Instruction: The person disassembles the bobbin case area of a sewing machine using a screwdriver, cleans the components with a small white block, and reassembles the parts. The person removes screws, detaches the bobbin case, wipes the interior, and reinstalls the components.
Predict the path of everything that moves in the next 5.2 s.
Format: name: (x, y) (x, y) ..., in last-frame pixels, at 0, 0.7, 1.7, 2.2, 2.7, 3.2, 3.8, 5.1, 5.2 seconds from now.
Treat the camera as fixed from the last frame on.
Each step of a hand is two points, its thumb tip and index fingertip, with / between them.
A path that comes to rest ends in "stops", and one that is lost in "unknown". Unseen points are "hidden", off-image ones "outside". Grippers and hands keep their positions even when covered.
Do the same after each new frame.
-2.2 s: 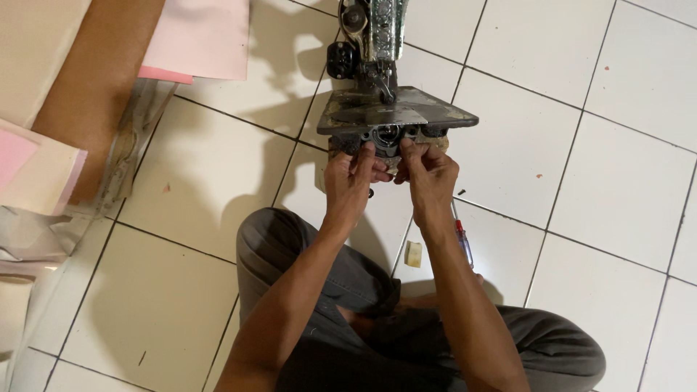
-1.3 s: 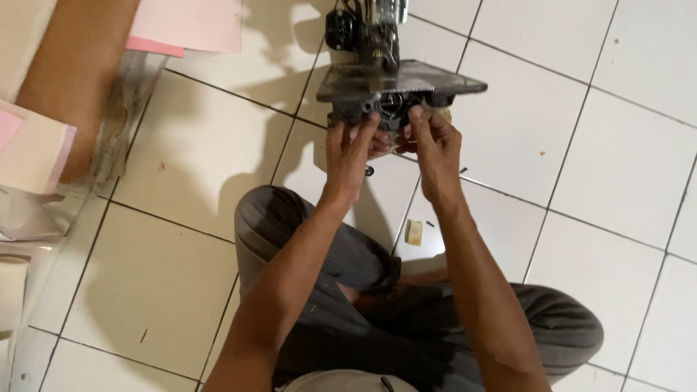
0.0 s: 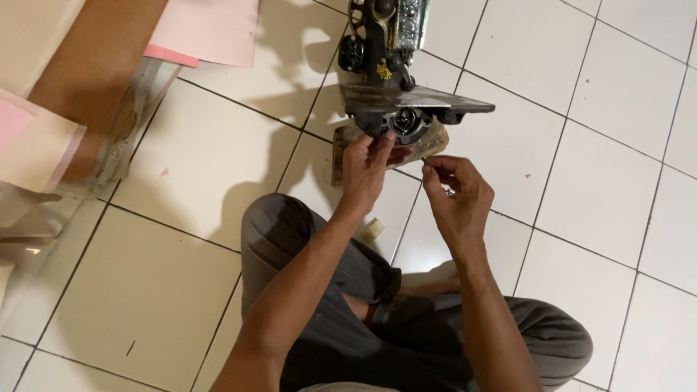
round metal bobbin case housing: (405, 124) hidden hidden hidden hidden hidden hidden (388, 131) (390, 130)
left hand: (394, 133)/(401, 137) (387, 141)/(393, 150) (385, 146)/(395, 144) (384, 150)/(393, 143) (384, 148)/(391, 150) (386, 149)/(393, 144) (385, 148)/(391, 147) (390, 142)/(394, 142) (393, 139)/(397, 141)
right hand: (429, 170)/(433, 163) (393, 129)/(391, 121) (389, 134)/(395, 119) (387, 133)/(396, 121) (385, 133)/(397, 121) (386, 136)/(394, 121) (385, 135)/(397, 122) (456, 192)/(458, 191) (461, 191)/(463, 188)

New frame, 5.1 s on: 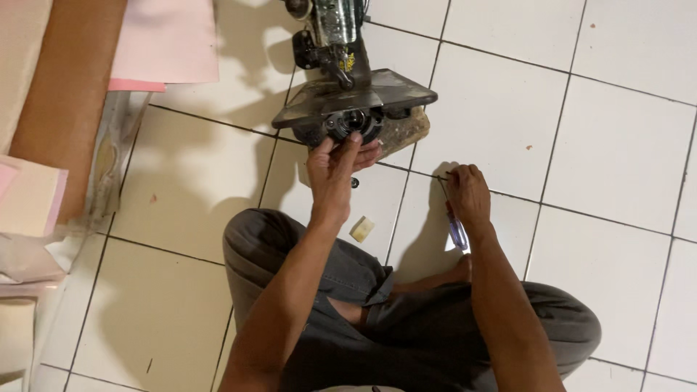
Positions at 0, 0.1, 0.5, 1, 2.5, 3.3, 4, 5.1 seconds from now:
small dark screw: (449, 173) (452, 171) (393, 139) hidden hidden hidden hidden hidden
left hand: (356, 136)/(363, 135) (358, 133)/(366, 133) (364, 133)/(370, 132) (369, 131)/(377, 126) (370, 132)/(376, 126) (371, 133)/(376, 126) (370, 139)/(376, 126) (349, 144)/(370, 146)
right hand: (452, 172)/(454, 171) (457, 171)/(459, 167) (402, 150)/(406, 140) (398, 129)/(395, 115) (418, 125)/(403, 104) (415, 127)/(404, 102) (415, 123)/(404, 107) (436, 210)/(461, 202)

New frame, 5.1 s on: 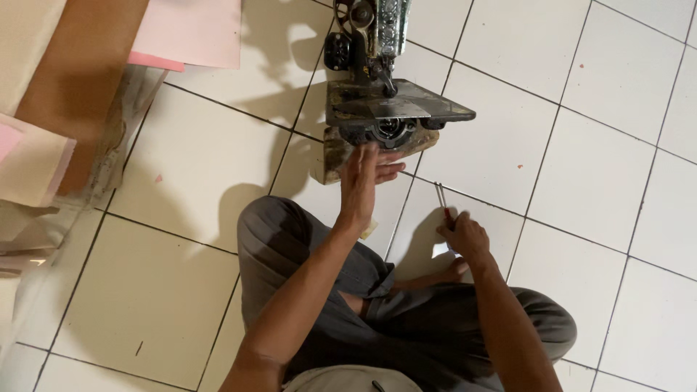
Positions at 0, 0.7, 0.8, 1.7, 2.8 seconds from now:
red and clear-blue handled screwdriver: (449, 219) (466, 187) (462, 178) (460, 171) (447, 147)
left hand: (371, 149)/(386, 152) (449, 166)/(458, 172) (445, 154)/(455, 163) (447, 146)/(451, 156) (421, 153)/(438, 159)
right hand: (432, 217)/(455, 212) (470, 216)/(484, 189) (469, 211)/(481, 183) (465, 193)/(478, 170) (461, 169)/(478, 151)

